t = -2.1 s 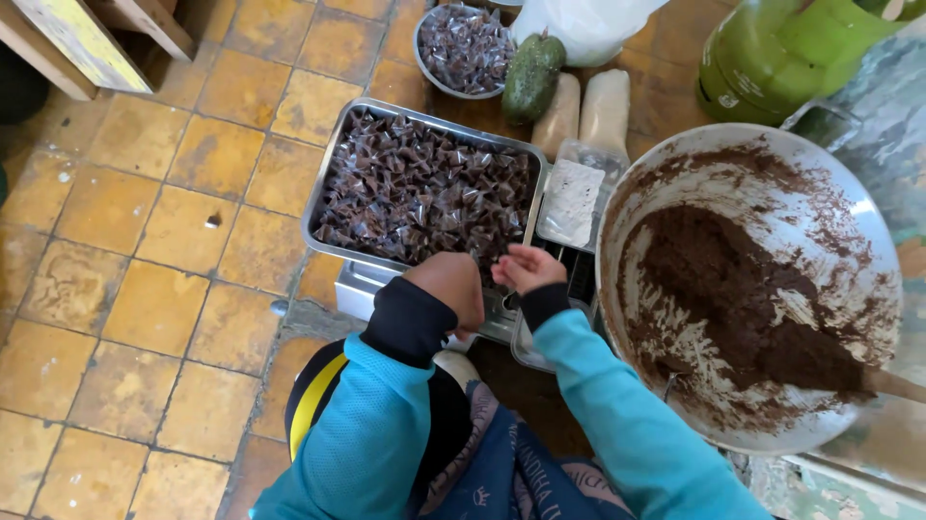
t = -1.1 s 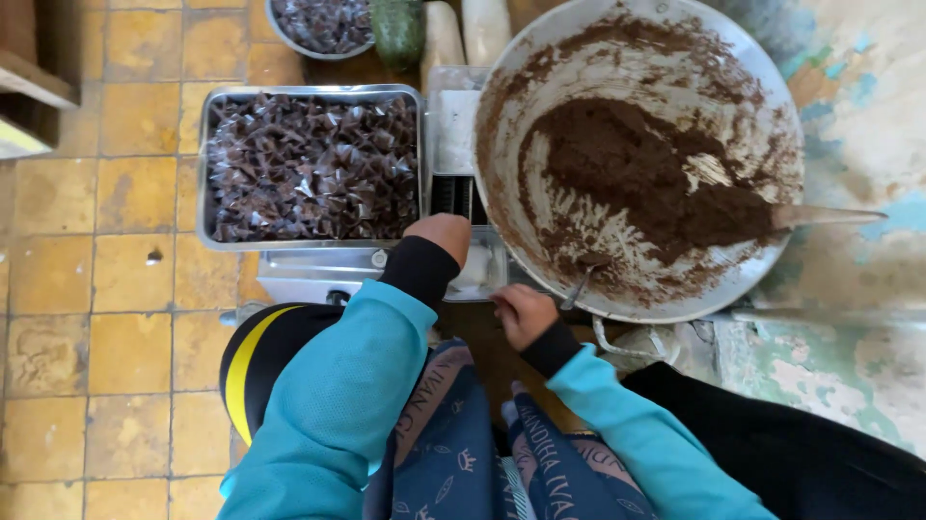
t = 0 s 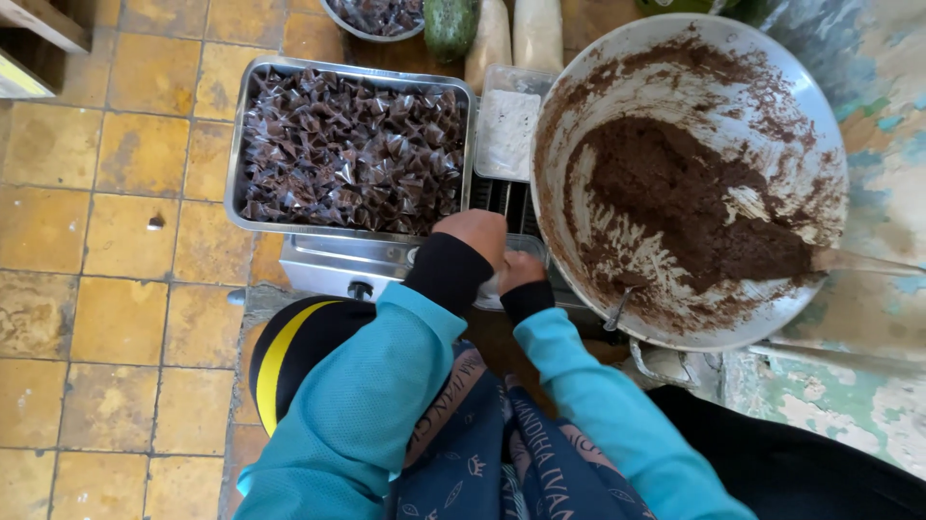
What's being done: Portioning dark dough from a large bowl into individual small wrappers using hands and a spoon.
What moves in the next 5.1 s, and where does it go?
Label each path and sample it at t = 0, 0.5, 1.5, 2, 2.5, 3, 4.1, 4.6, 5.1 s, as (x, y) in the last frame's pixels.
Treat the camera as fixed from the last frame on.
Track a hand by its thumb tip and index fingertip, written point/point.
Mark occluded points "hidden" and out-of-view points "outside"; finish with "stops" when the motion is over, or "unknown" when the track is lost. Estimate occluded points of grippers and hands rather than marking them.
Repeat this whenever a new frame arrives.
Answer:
small clear plastic wrapper: hidden (525, 246) (562, 252) (563, 284) (538, 296) (527, 290) (515, 287) (582, 282) (611, 246)
left hand: (494, 258)/(486, 248) (518, 254)/(523, 231) (530, 251)/(511, 251) (492, 257)/(489, 250) (487, 263)/(476, 222) (499, 237)/(503, 240) (473, 232)/(484, 215) (586, 275)/(600, 263) (593, 237)/(603, 240)
right hand: (498, 269)/(500, 264) (536, 244)/(529, 234) (585, 241)/(576, 240) (587, 287)/(573, 277) (555, 301)/(544, 289) (549, 296)/(537, 287) (536, 293)/(526, 281) (600, 294)/(589, 287) (647, 313)/(637, 300)

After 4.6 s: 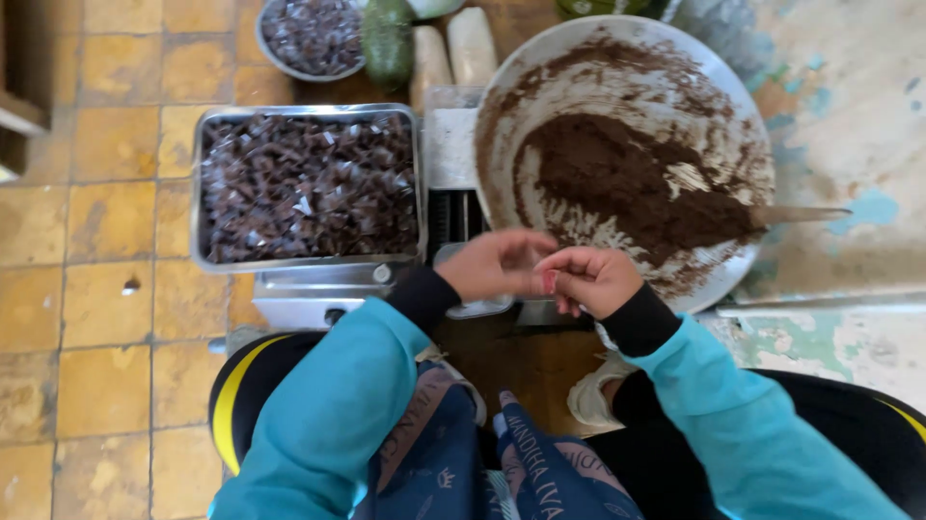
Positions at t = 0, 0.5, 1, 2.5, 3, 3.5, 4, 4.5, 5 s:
small metal spoon: (584, 282) (584, 282) (617, 258) (676, 261) (670, 263) (735, 238) (716, 231) (721, 238) (733, 247)
small clear plastic wrapper: (535, 269) (556, 231) (587, 221) (593, 231) (590, 226) (594, 233) (602, 234) (609, 244) (614, 258)
left hand: (532, 258)/(544, 247) (538, 225)/(548, 227) (575, 200)/(573, 202) (581, 220)/(584, 216) (579, 219)/(584, 214) (581, 224)/(588, 217) (592, 223)/(605, 217) (595, 232)/(610, 226) (592, 248)/(609, 242)
right hand: (554, 277)/(543, 272) (607, 292)/(597, 281) (621, 280)/(606, 271) (667, 268)/(652, 266) (655, 277)/(642, 270) (734, 250)/(715, 254) (706, 241)/(684, 248) (711, 244)/(691, 253) (727, 242)/(703, 261)

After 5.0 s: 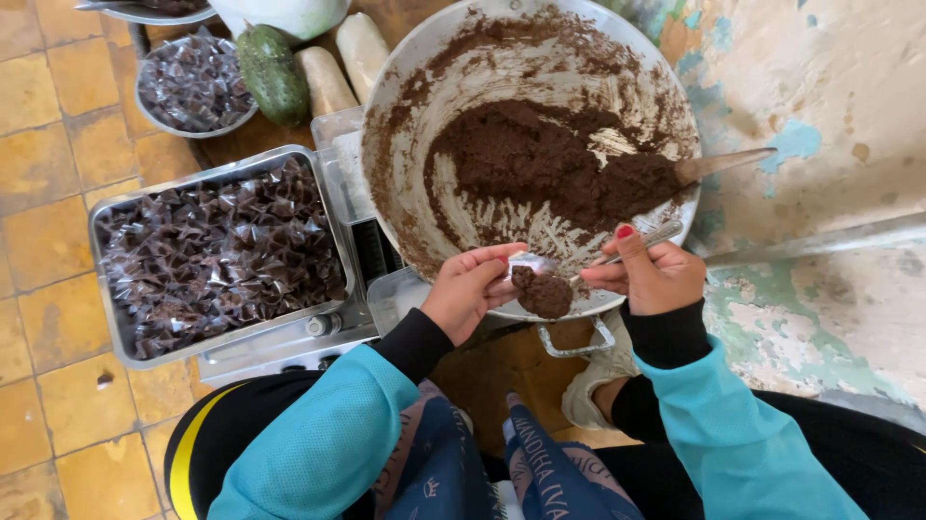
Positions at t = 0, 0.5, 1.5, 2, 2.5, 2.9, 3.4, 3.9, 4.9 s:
small metal spoon: (596, 264) (591, 251) (536, 303) stops
small clear plastic wrapper: (527, 266) (505, 255) (520, 264) (534, 275) (548, 283) (550, 284) (547, 282) (544, 283) (537, 279)
left hand: (500, 262)/(520, 248) (479, 243)/(500, 228) (492, 238)/(515, 231) (512, 256)/(534, 251) (539, 288)/(553, 266) (545, 296)/(559, 271) (540, 289)/(557, 273) (535, 290)/(556, 279) (520, 272)/(527, 271)
right hand: (624, 232)/(610, 254) (664, 221)/(643, 236) (546, 319)/(532, 309) (549, 290)/(552, 281) (553, 284)/(561, 275) (549, 283)/(559, 279) (551, 279)/(559, 280) (549, 278)/(558, 279) (558, 296)/(554, 278)

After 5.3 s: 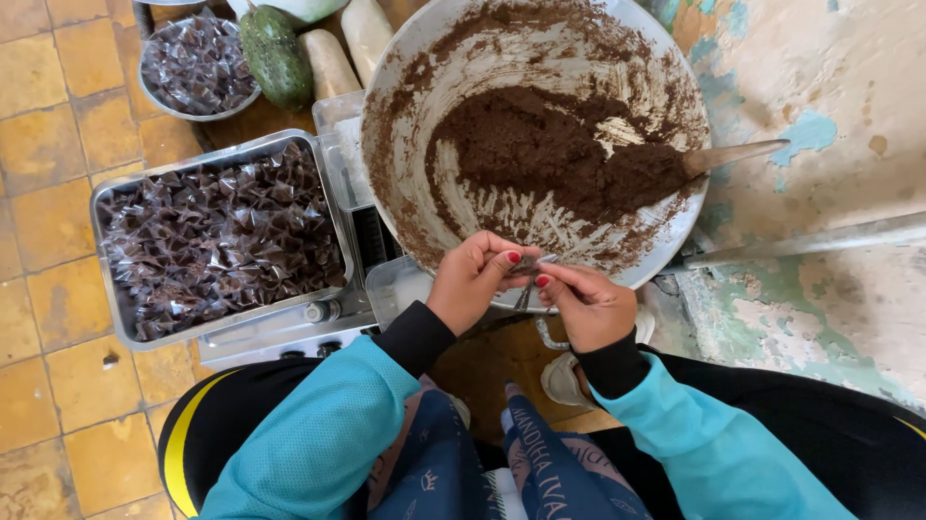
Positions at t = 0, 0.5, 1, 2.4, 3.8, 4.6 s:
right hand: (546, 283)/(544, 266) (553, 279)/(552, 259) (555, 280)/(547, 266) (556, 269)/(545, 266) (571, 268)/(548, 253) (567, 319)/(555, 302)

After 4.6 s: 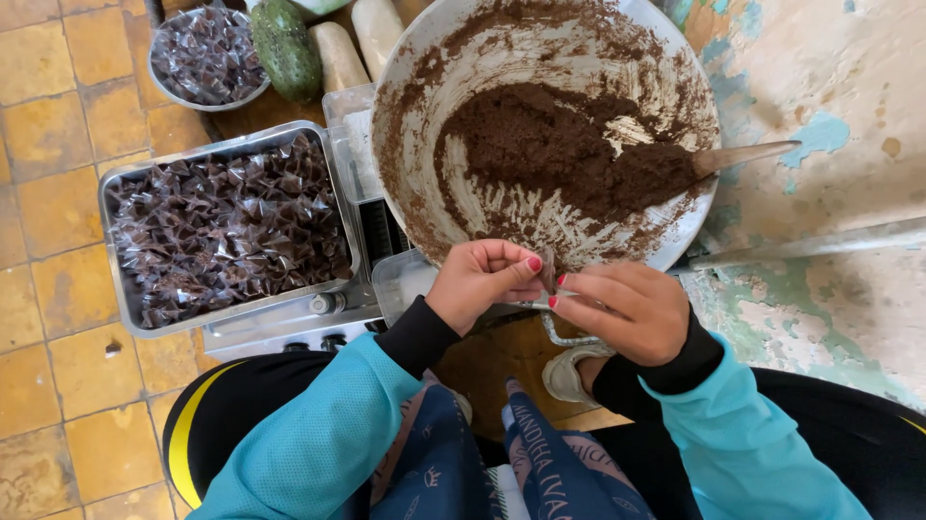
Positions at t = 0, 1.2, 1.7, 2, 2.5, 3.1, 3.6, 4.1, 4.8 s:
left hand: (526, 263)/(536, 265) (528, 266)/(537, 266) (533, 264)/(539, 260) (533, 265)/(546, 260) (529, 260)/(541, 258) (533, 263)/(553, 258) (534, 272)/(547, 258) (537, 278)/(546, 268) (538, 279)/(547, 267)
right hand: (576, 313)/(564, 295) (563, 312)/(569, 300) (568, 295)/(577, 281) (569, 295)/(570, 290) (567, 312)/(561, 296) (565, 291)/(567, 288) (567, 288)/(571, 284) (572, 290)/(578, 277) (571, 287)/(584, 259)

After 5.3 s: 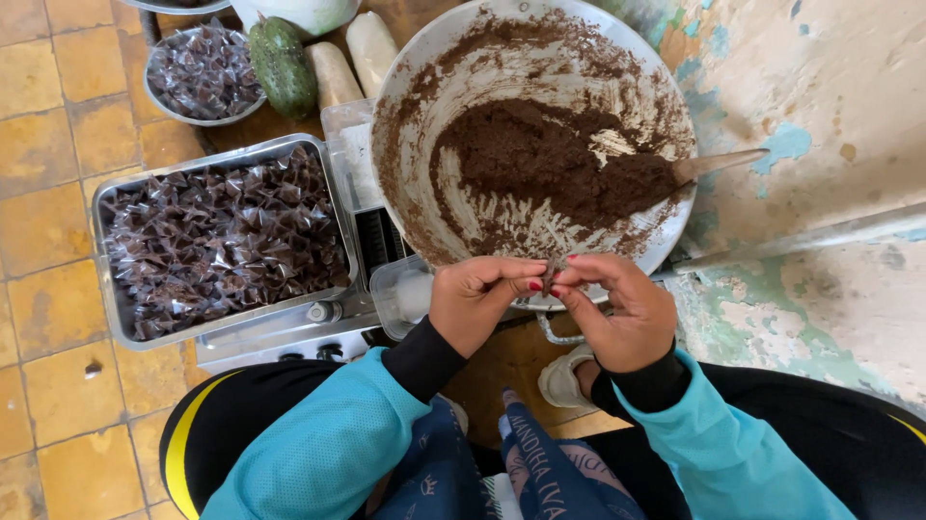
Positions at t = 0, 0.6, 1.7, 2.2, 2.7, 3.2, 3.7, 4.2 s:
small clear plastic wrapper: (550, 274) (532, 281) (523, 256) (518, 261) (515, 265) (519, 245) stops
left hand: (524, 280)/(537, 266) (516, 277)/(528, 264) (503, 262)/(510, 250) (501, 270)/(509, 257) (500, 265)/(505, 259) (511, 267)/(503, 233) (500, 265)/(506, 248) (501, 262)/(505, 244)
right hand: (564, 292)/(575, 260) (547, 291)/(546, 278) (537, 261)/(534, 249) (532, 270)/(528, 255) (533, 277)/(523, 259) (540, 254)/(535, 248) (538, 266)/(532, 257) (541, 265)/(529, 248)

